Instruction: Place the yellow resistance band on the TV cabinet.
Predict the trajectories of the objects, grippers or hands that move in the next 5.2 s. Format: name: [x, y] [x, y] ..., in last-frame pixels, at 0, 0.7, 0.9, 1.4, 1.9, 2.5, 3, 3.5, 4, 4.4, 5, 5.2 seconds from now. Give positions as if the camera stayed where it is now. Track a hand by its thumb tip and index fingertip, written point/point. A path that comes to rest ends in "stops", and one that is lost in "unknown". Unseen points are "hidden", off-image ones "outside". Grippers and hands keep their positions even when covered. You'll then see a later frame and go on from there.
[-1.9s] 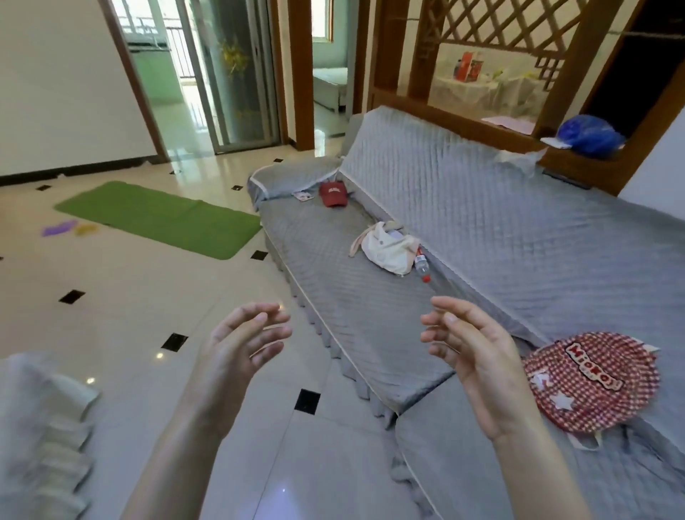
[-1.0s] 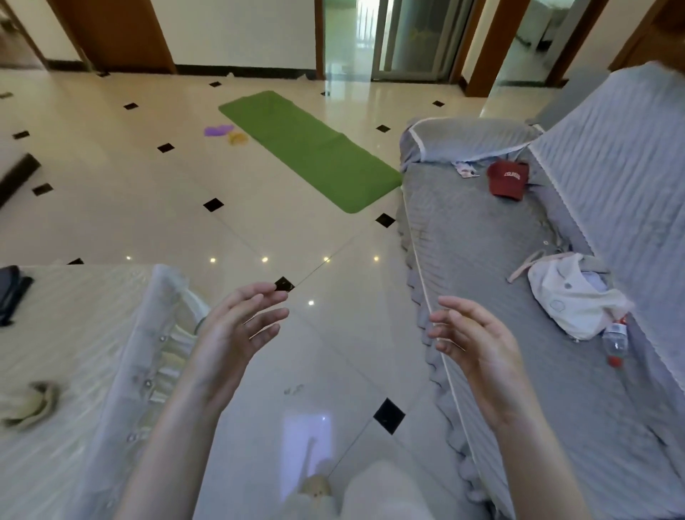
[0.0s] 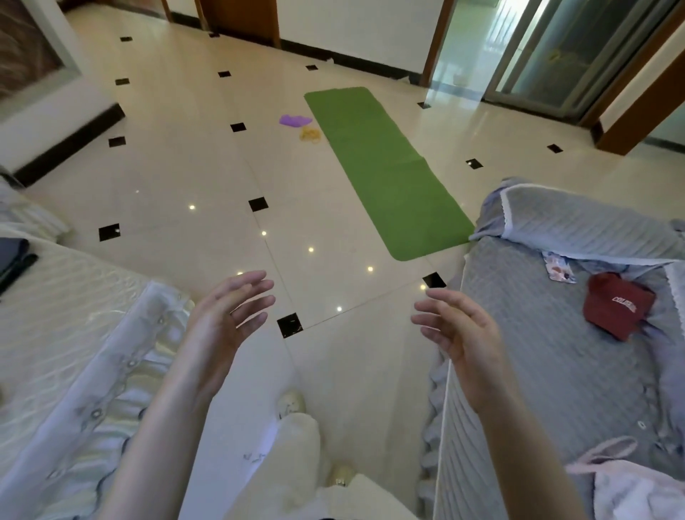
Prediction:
left hand: [250, 284]/[266, 273] [237, 119]/[247, 110] [255, 99]/[264, 92] [285, 42]/[290, 33] [268, 13]/[275, 8] outside outside outside outside outside [304, 42]/[305, 41] [304, 68]/[305, 67]
right hand: [434, 304]/[424, 292] [360, 136]/[353, 124] [364, 110]/[357, 98] [377, 55]/[373, 47] [343, 23]/[339, 19] outside outside outside outside outside [324, 44]/[324, 42] [323, 71]/[323, 68]

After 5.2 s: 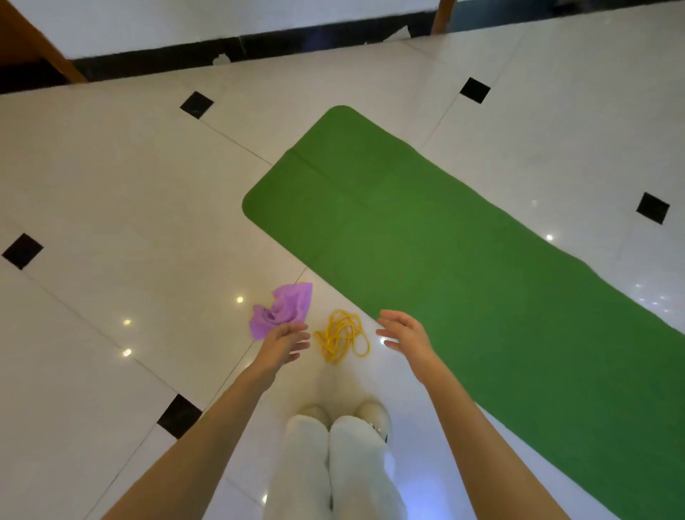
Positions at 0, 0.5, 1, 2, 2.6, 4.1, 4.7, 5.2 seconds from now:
yellow resistance band: [341, 337] [341, 337] [342, 336] [342, 337] [353, 332] [378, 313] [518, 303] hidden
left hand: [306, 336]/[308, 329] [315, 325]/[314, 328] [326, 323]/[327, 333] [338, 331]/[343, 326] [357, 343]/[355, 324] [329, 295]/[331, 291] [307, 216]/[344, 219] unknown
right hand: [383, 323]/[379, 316] [370, 319]/[367, 320] [364, 314]/[360, 324] [341, 329]/[342, 326] [338, 339]/[342, 327] [366, 309]/[366, 300] [494, 286]/[485, 257] unknown

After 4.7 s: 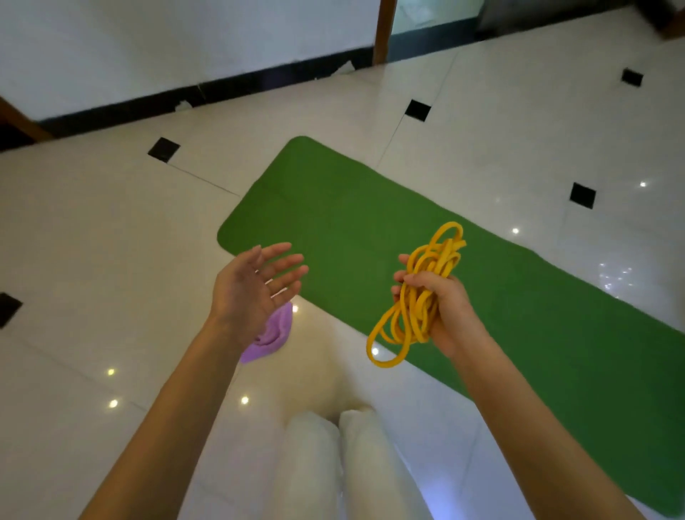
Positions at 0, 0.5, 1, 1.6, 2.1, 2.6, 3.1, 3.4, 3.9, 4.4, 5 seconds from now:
yellow resistance band: [422, 289] outside hidden hidden hidden hidden hidden hidden hidden hidden hidden
left hand: [264, 248]/[292, 246] [294, 300]/[423, 300] outside unknown
right hand: [399, 279]/[395, 260] outside unknown

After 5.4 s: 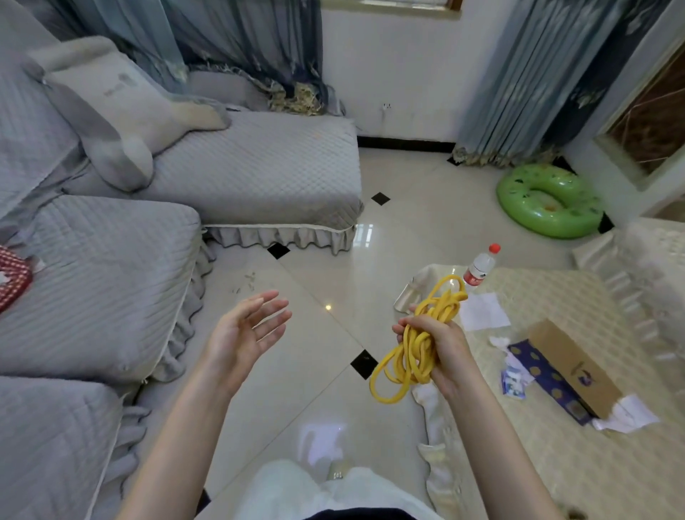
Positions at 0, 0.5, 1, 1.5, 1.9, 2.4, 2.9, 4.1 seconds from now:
yellow resistance band: [421, 339] [384, 211] [391, 147] [441, 114] [470, 107] [508, 89] [549, 94] outside
left hand: [263, 299]/[280, 292] [275, 169]/[286, 166] [314, 112]/[324, 111] [381, 85]/[390, 85] [421, 79]/[429, 80] [476, 56]/[484, 58] [525, 66]/[531, 66] outside
right hand: [403, 319]/[404, 307] [376, 194]/[376, 192] [385, 133]/[386, 131] [438, 103]/[439, 101] [470, 99]/[470, 98] [511, 82]/[512, 81] [554, 91]/[555, 89] outside

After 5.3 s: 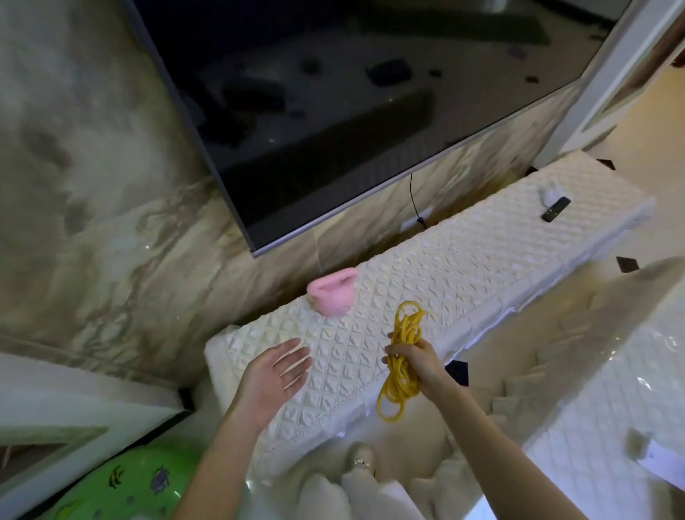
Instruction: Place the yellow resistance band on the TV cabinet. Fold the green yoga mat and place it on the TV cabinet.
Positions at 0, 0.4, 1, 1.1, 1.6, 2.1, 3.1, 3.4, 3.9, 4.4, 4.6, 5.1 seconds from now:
yellow resistance band: [401, 359] [379, 346] [354, 336] [355, 336] [358, 341] [363, 343] [363, 343] [363, 343] [363, 343] hidden hidden hidden
left hand: [291, 345]/[305, 342] [299, 317]/[312, 316] [297, 333]/[305, 330] [298, 335]/[305, 332] [304, 339]/[311, 336] [299, 325]/[306, 323] [319, 273]/[337, 269] [395, 291]/[413, 285] [512, 418]/[530, 433] outside outside unknown
right hand: [387, 354]/[387, 344] [364, 345]/[373, 340] [360, 344]/[361, 335] [360, 343]/[363, 333] [344, 351]/[369, 324] [366, 349]/[382, 330] [525, 386]/[515, 366] [635, 476]/[619, 445] outside unknown

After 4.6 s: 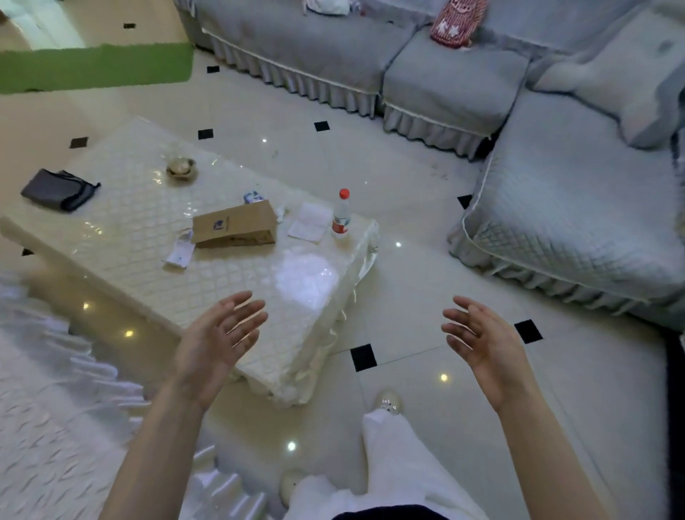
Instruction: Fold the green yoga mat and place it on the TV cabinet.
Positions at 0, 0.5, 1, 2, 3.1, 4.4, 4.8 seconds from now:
left hand: [234, 301]/[253, 290] [413, 186]/[426, 183] [416, 109]/[428, 108] [414, 20]/[422, 13] outside outside outside
right hand: [464, 306]/[450, 297] [583, 226]/[569, 219] [544, 133]/[535, 128] [497, 5]/[492, 1] outside outside outside

